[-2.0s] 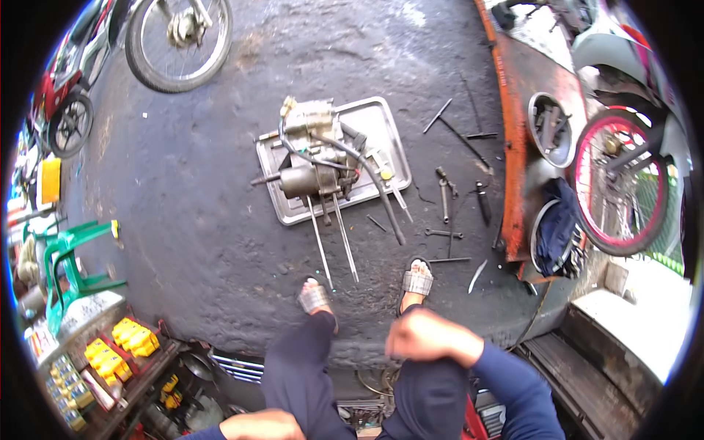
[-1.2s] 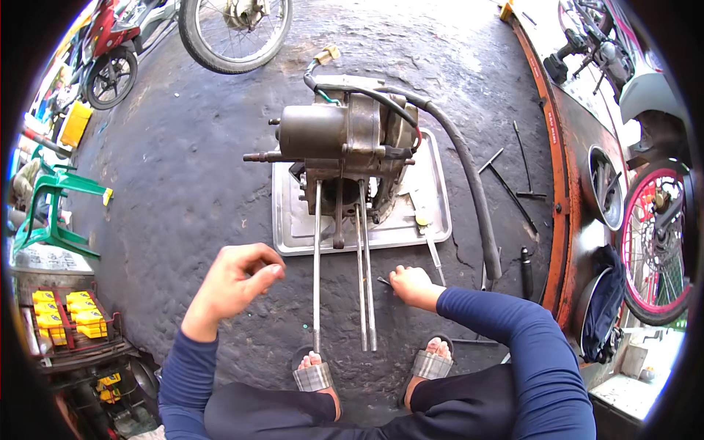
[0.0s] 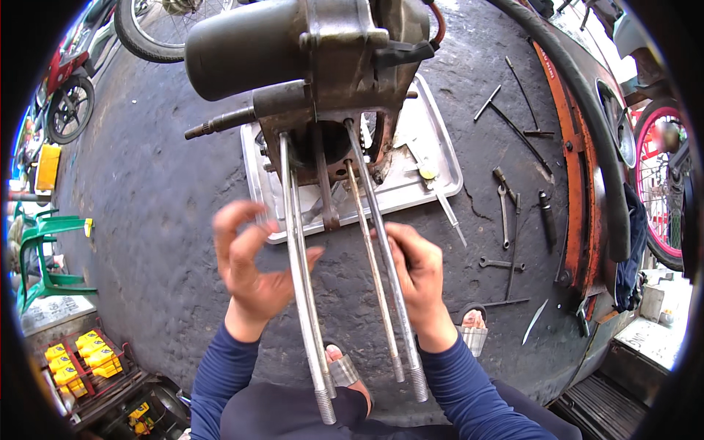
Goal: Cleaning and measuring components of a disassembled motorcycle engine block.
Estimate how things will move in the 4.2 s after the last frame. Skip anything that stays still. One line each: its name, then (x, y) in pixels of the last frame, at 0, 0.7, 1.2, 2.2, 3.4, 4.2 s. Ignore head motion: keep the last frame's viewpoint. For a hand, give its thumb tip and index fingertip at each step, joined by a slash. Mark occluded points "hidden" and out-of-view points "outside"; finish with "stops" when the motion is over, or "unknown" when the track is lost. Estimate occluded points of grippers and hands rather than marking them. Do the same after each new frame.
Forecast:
thin metal scraper blade: (376, 233) (386, 205) (387, 218) hidden (356, 185) (362, 170)
left hand: (317, 246)/(279, 229) (349, 242)/(337, 213) (361, 236)/(347, 185) (317, 230)/(271, 171) (344, 225)/(296, 163) (349, 223)/(292, 157)
right hand: (374, 241)/(374, 232) (366, 200)/(369, 188) (385, 227)/(387, 227) (350, 196)/(345, 198) (362, 178)/(339, 190) (370, 170)/(366, 181)

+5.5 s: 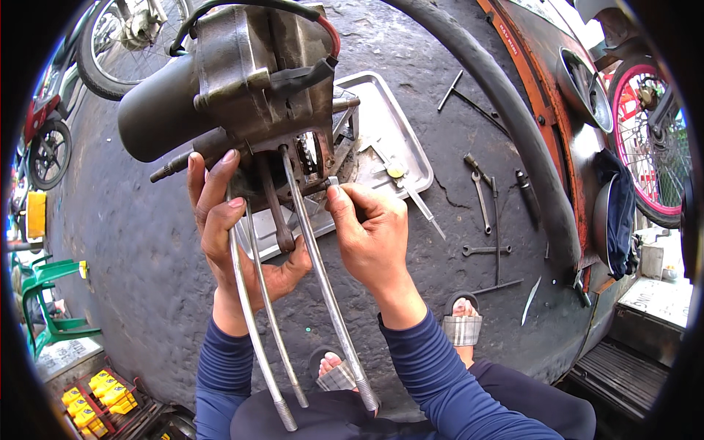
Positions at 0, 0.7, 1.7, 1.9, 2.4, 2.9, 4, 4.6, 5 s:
thin metal scraper blade: (334, 184) (408, 181) (349, 223) (323, 221) (300, 222) (299, 222) (408, 142) (382, 134) (385, 145)
left hand: (295, 219)/(238, 198) (306, 232)/(236, 195) (320, 232)/(328, 232) (306, 233)/(316, 234) (306, 233)/(316, 235) (304, 228)/(307, 223) (356, 197)/(364, 198) (359, 198)/(349, 176) (360, 189)/(326, 153)
right hand: (329, 183)/(324, 196) (407, 187)/(403, 191) (339, 210)/(334, 209) (327, 212)/(320, 213) (313, 219)/(308, 220) (315, 209)/(313, 210) (382, 156)/(385, 139) (348, 143)/(352, 134) (352, 153)/(356, 145)

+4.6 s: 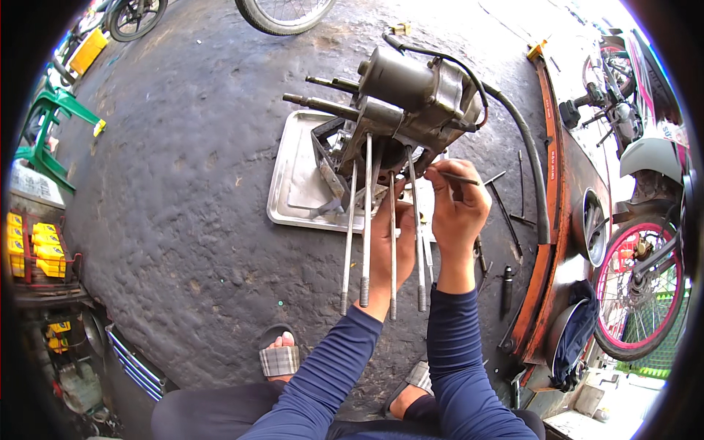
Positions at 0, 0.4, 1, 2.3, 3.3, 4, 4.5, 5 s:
thin metal scraper blade: (455, 178) (452, 186) (453, 195) (446, 204) (436, 219) (430, 219) (428, 217) (420, 217)
left hand: (416, 210)/(413, 193) (415, 206)/(408, 169) (418, 200)/(410, 175) (410, 203)/(408, 170) (404, 202)/(407, 174) (402, 204)/(408, 173) stops
right hand: (431, 171)/(439, 167) (428, 179)/(435, 175) (431, 184)/(440, 181) (427, 186)/(435, 183) (421, 194)/(430, 190) (418, 188)/(426, 189) (419, 189)/(426, 189) (411, 191)/(420, 189)

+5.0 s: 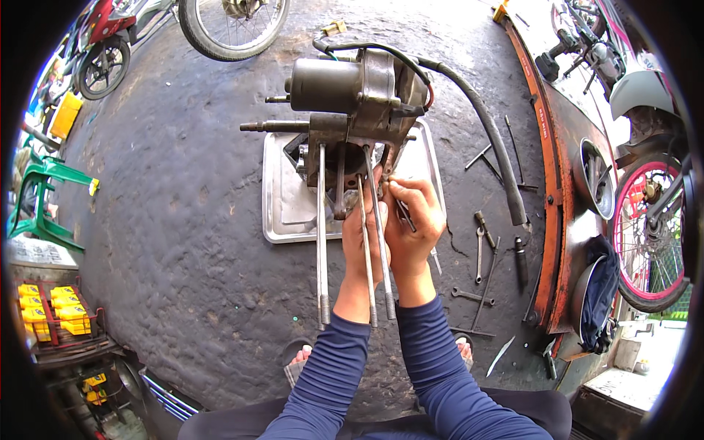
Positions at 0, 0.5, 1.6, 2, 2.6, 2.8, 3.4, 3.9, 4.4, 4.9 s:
thin metal scraper blade: (404, 212) (417, 201) (416, 205) (417, 200) (420, 200) (418, 203) (419, 197) (416, 197) (415, 204) (419, 234)
left hand: (377, 203)/(381, 168) (377, 209)/(384, 187) (371, 194)/(378, 171) (372, 194)/(382, 171) (376, 196)/(384, 170) (375, 196)/(383, 171) (373, 195)/(381, 170) (372, 194)/(380, 168) (373, 195)/(380, 171) (389, 229)/(388, 220)
right hand: (390, 188)/(396, 184) (400, 184)/(405, 178) (398, 184)/(401, 181) (400, 180)/(405, 176) (402, 181)/(407, 178) (402, 183)/(406, 179) (401, 181)/(405, 176) (400, 181)/(404, 175) (398, 185)/(401, 180) (409, 235)/(415, 229)

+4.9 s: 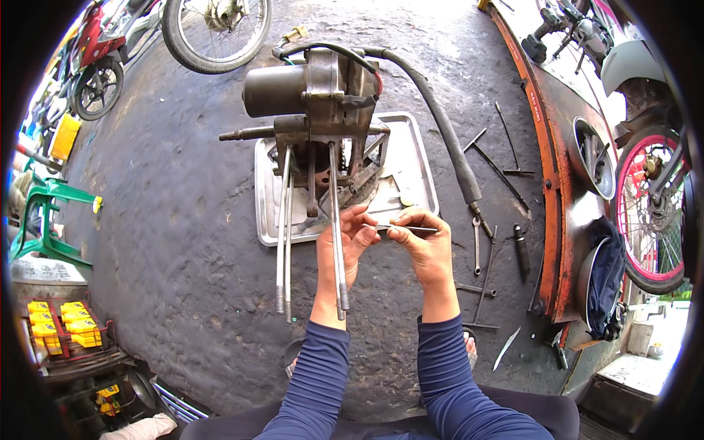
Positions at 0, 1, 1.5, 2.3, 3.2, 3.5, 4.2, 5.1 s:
thin metal scraper blade: (400, 228) (367, 185) (365, 197) (355, 201) (373, 176) (375, 183) (369, 184) (357, 213)
left hand: (369, 226)/(369, 216) (347, 223)/(317, 188) (360, 222)/(324, 162) (334, 229)/(313, 217) (334, 220)/(326, 198) (332, 218)/(329, 198) (339, 211)/(338, 196) (295, 207)/(281, 202)
right hand: (389, 230)/(396, 223) (345, 166)/(356, 170) (347, 179)/(357, 182) (345, 190)/(356, 196) (354, 168)/(363, 169) (350, 177)/(359, 178) (352, 183)/(357, 174) (349, 199)/(356, 202)

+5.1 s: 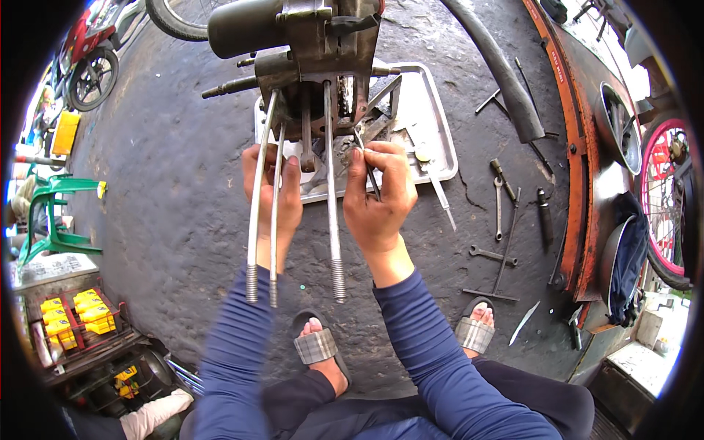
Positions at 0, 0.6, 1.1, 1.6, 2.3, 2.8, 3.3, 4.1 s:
thin metal scraper blade: (367, 167) (346, 188) (338, 187) (325, 167) (334, 183) (339, 193) (376, 245) (530, 336)
left hand: (297, 164)/(281, 160) (310, 182)/(298, 140) (312, 167)/(270, 126) (304, 152)/(277, 117) (297, 140)/(277, 125) (294, 143)/(271, 118) (354, 250)/(353, 243) outside
right hand: (357, 152)/(365, 154) (340, 157)/(349, 159) (328, 164)/(336, 161) (317, 158)/(325, 157) (311, 166)/(322, 164) (329, 181)/(338, 183) (372, 244)/(369, 247) (532, 322)/(542, 302)

